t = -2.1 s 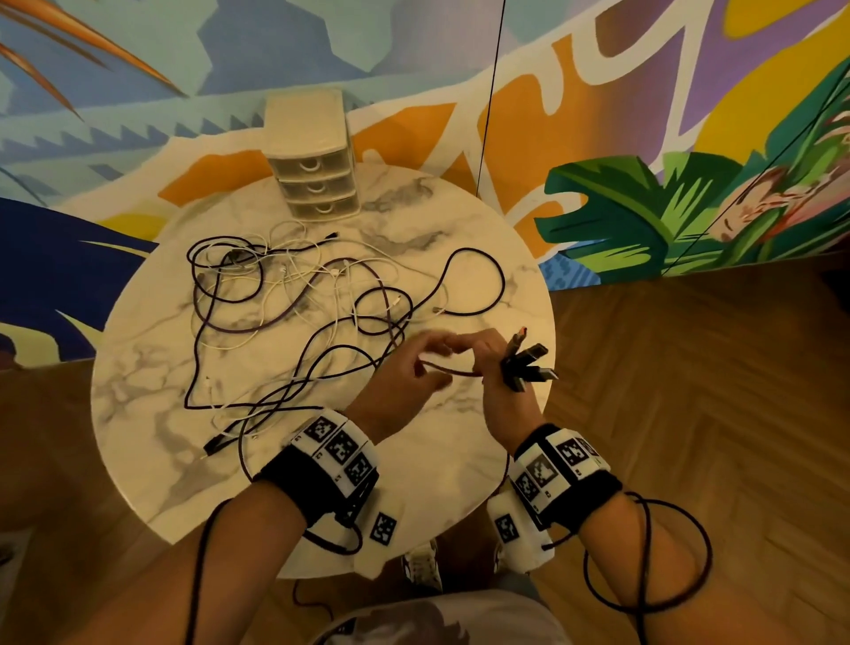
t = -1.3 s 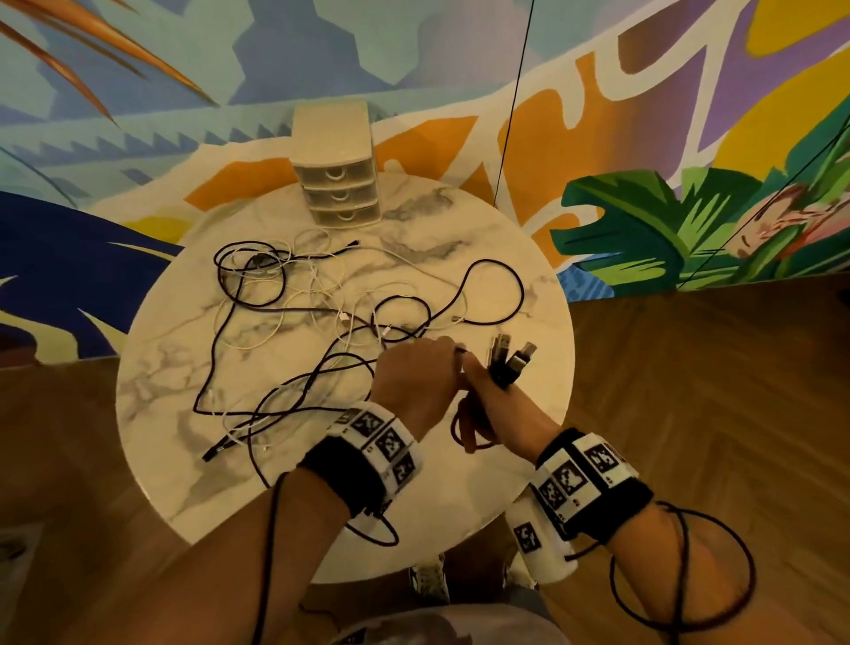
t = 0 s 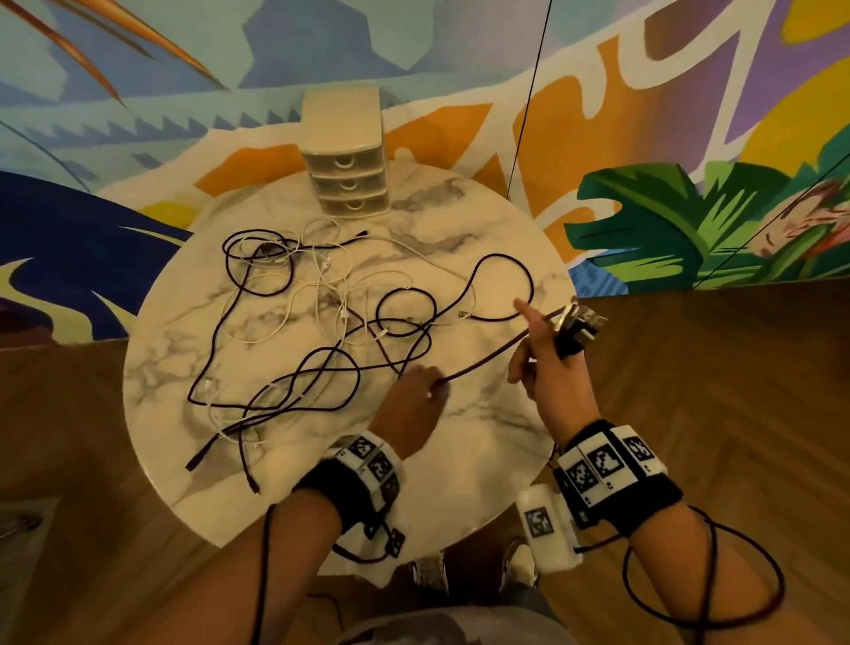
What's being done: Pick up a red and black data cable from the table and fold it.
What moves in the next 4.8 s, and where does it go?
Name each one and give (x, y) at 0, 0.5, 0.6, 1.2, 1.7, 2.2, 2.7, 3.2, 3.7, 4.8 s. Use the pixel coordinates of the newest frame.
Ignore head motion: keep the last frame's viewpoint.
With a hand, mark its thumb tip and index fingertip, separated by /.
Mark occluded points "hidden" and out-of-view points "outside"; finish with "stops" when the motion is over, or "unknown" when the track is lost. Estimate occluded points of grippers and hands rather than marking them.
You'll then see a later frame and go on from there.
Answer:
bundle of dark data cables: (571, 338) (509, 353) (544, 337) (643, 352) (829, 396) outside outside (805, 281) (830, 295) (792, 361)
red and black data cable: (481, 362) (439, 386) (432, 364) (560, 381) (699, 447) (788, 497) hidden hidden hidden hidden
left hand: (443, 385)/(443, 388) (413, 393)/(413, 394) (371, 386)/(371, 385) (557, 411)/(552, 402) (583, 466)/(575, 448) (839, 373)/outside outside outside outside (766, 381)/(736, 369)
right hand: (541, 315)/(518, 298) (469, 340)/(448, 370) (507, 320)/(480, 348) (611, 329)/(582, 358) (785, 361)/(758, 413) outside/(771, 349) (699, 410)/(738, 430) (731, 447)/(714, 445) (716, 473)/(718, 481) (726, 332)/(693, 341)

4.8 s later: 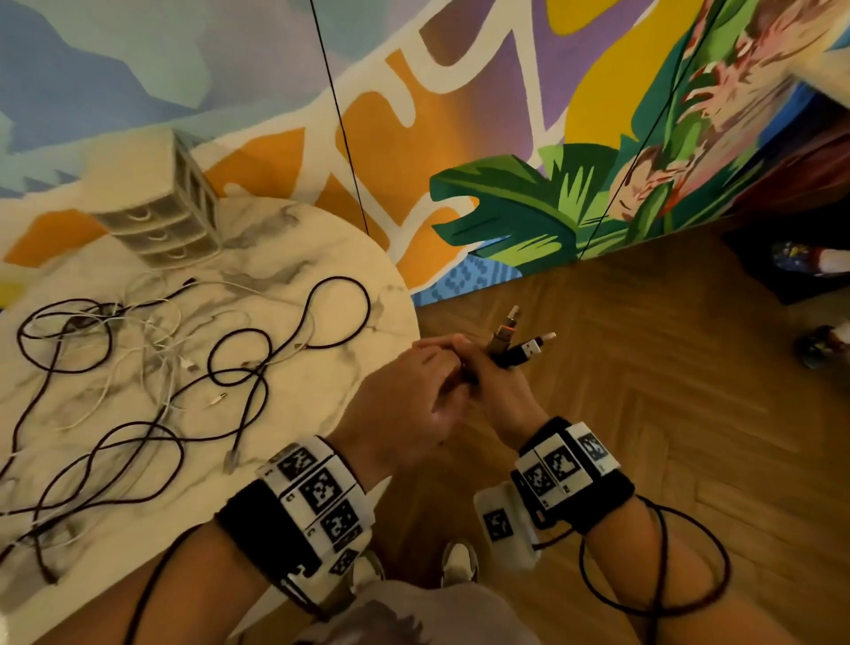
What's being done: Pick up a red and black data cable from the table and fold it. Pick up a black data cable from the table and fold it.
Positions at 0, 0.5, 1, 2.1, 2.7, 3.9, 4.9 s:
bundle of dark data cables: (505, 354) (447, 480) (397, 377) (258, 371) (250, 371) (354, 309) (299, 325)
black data cable with silver plug: (275, 354) (275, 354) (275, 354) (264, 312) (276, 292) (286, 340) (282, 363)
left hand: (475, 381)/(470, 369) (466, 385)/(482, 351) (353, 354)/(359, 345) (197, 364)/(199, 360) (177, 336)/(186, 337) (187, 338)/(193, 339) (256, 392)/(250, 373)
right hand: (455, 336)/(419, 353) (393, 380)/(395, 411) (363, 371)/(362, 418) (234, 385)/(209, 398) (213, 362)/(203, 382) (322, 272)/(316, 339) (265, 321)/(243, 351)

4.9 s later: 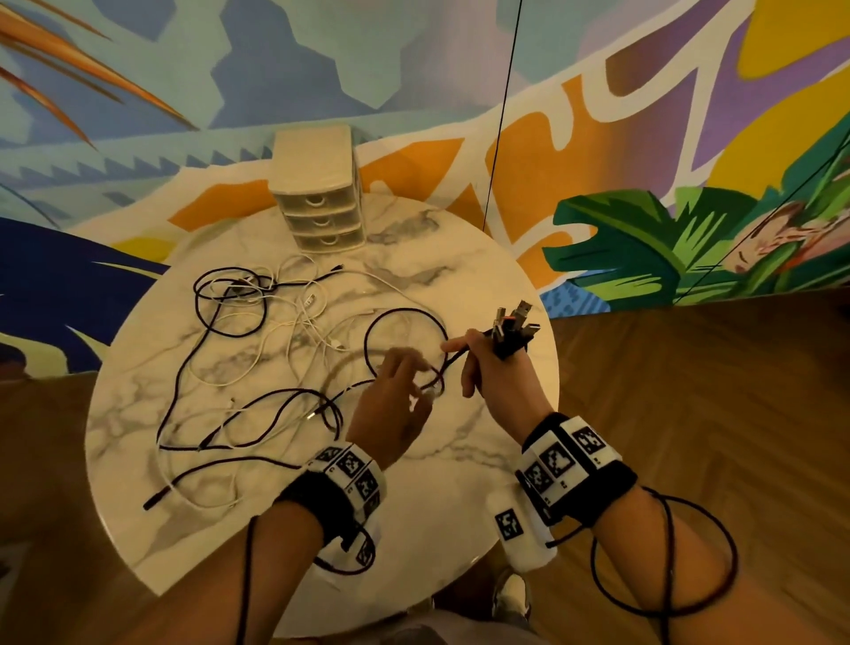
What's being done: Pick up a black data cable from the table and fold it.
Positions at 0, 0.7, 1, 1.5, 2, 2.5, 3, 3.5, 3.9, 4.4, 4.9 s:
bundle of dark data cables: (509, 339) (608, 313) (510, 346) (542, 315) (618, 316) (701, 340) outside outside outside outside outside
black data cable with silver plug: (438, 366) (446, 298) (439, 344) (416, 343) (441, 335) (526, 405) (735, 387) (758, 520) hidden hidden hidden
left hand: (434, 393)/(431, 373) (398, 372)/(393, 370) (419, 355)/(415, 355) (360, 357)/(354, 364) (348, 344)/(344, 355) (479, 514)/(453, 533) (752, 413)/(735, 371) (611, 472)/(607, 456) outside outside outside
right hand: (474, 328)/(449, 353) (575, 276)/(520, 279) (477, 328)/(440, 359) (504, 295)/(475, 319) (582, 287)/(549, 306) (661, 311)/(624, 330) (807, 361)/(766, 379) outside/(835, 399) outside (713, 453)/(716, 483) (693, 471)/(687, 482)

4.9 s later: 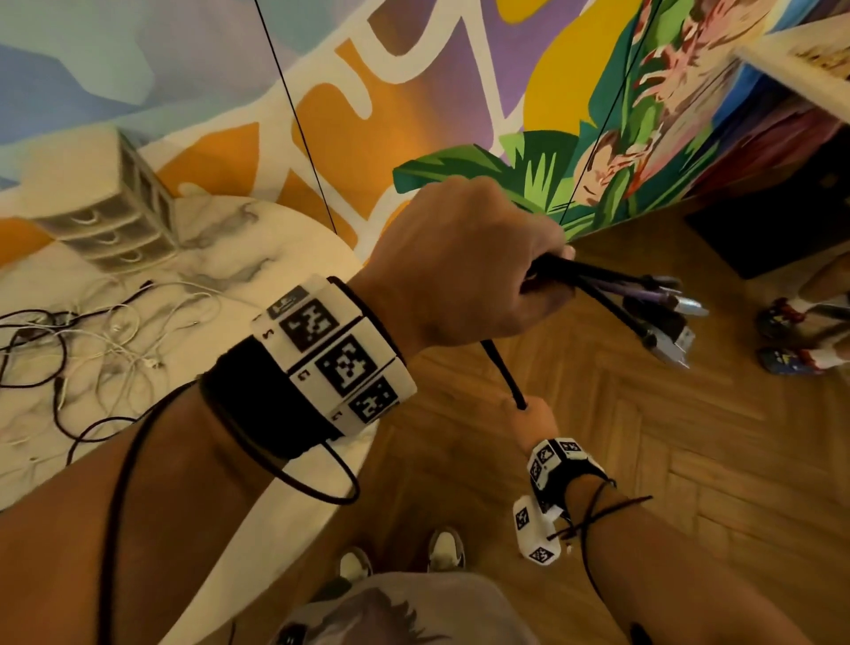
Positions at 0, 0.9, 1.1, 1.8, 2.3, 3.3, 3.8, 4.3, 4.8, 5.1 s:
bundle of dark data cables: (571, 273) (569, 267) (549, 292) (496, 330) (453, 403) (334, 371) (284, 398) (250, 414) (286, 367) (329, 356)
long black data cable: (29, 352) (29, 352) (29, 352) (29, 352) (29, 352) (29, 352) outside outside outside outside
left hand: (579, 266)/(547, 273) (569, 246)/(542, 266) (536, 303)/(512, 331) (457, 361)/(451, 348) (473, 349)/(465, 342) (230, 373)/(226, 385) (115, 531)/(119, 509) (173, 463)/(184, 451) (115, 476)/(122, 478) (83, 423)/(75, 419)
right hand: (504, 396)/(503, 407) (544, 446)/(553, 440) (537, 418)/(527, 401) (444, 319)/(409, 329) (432, 344)/(419, 339) (294, 380)/(307, 432) (251, 410)/(262, 463) (217, 422)/(201, 471) (254, 364)/(227, 402) (310, 359)/(305, 406)

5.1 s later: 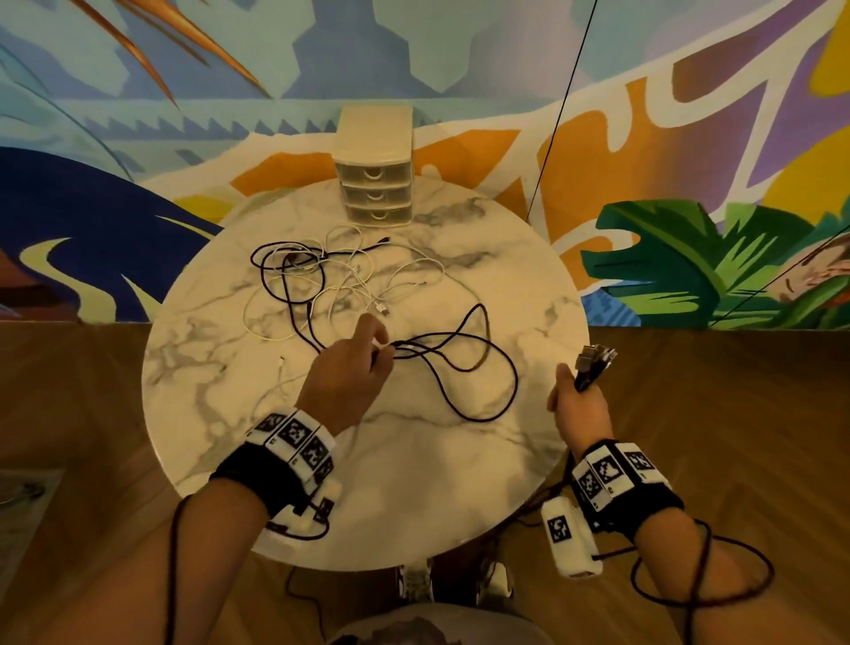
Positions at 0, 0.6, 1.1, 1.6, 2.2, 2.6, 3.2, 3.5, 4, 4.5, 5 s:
bundle of dark data cables: (590, 368) (573, 358) (587, 374) (670, 335) (635, 334) (589, 322) (682, 311) (527, 334) (621, 299) (670, 302) (502, 299)
long black data cable: (412, 346) (371, 363) (383, 384) (459, 380) (489, 266) (450, 329) (442, 258) (437, 297) (442, 346) (462, 276) (426, 255)
tangled white cables: (356, 286) (356, 286) (356, 286) (356, 286) (356, 286) (356, 286) (377, 285) (368, 323) (383, 326) (370, 327) (381, 318)
left hand: (392, 348)/(384, 342) (558, 309)/(570, 309) (593, 337)/(593, 342) (515, 445)/(515, 450) (471, 284)/(451, 306) (512, 351)/(501, 346) (315, 251)/(327, 290) (483, 354)/(477, 350) (364, 389)/(361, 393) (351, 298)/(355, 322) (457, 331)/(464, 323)
right hand: (562, 363)/(551, 405) (510, 348)/(499, 367) (522, 368)/(530, 366) (605, 290)/(602, 350) (567, 307)/(552, 371) (541, 314)/(515, 344) (636, 286)/(610, 318) (483, 327)/(460, 364) (577, 278)/(560, 319) (651, 270)/(588, 273) (468, 300)/(459, 342)

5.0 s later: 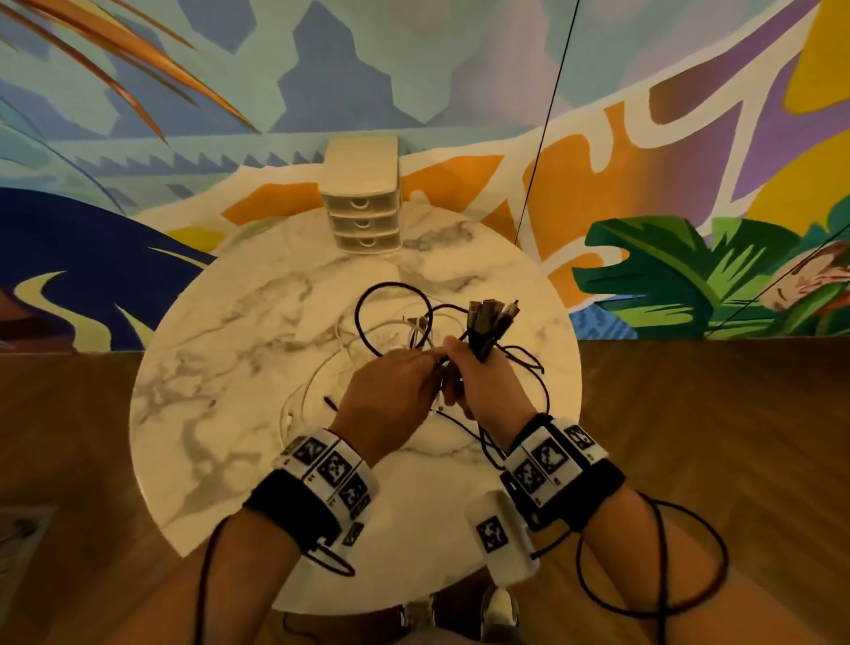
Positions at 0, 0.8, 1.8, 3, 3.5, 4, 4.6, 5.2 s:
bundle of dark data cables: (483, 332) (568, 312) (536, 320) (584, 283) (618, 297) (416, 351) (451, 380) (453, 347)
long black data cable: (405, 293) (426, 324) (427, 337) (440, 338) (426, 278) (438, 328) (392, 300) (397, 308)
tangled white cables: (365, 352) (383, 351) (387, 350) (391, 355) (388, 354) (375, 340) (373, 358) (380, 354)
left hand: (440, 366)/(448, 356) (377, 341)/(374, 348) (377, 344)/(368, 303) (377, 385)/(369, 387) (362, 363)/(352, 376) (391, 352)/(386, 371) (338, 318)/(330, 353) (372, 319)/(370, 344)
right hand: (450, 334)/(442, 378) (530, 289)/(479, 302) (494, 314)/(490, 358) (533, 265)/(523, 307) (582, 265)/(520, 272) (399, 359)/(402, 354) (436, 397)/(413, 392) (428, 350)/(430, 377)

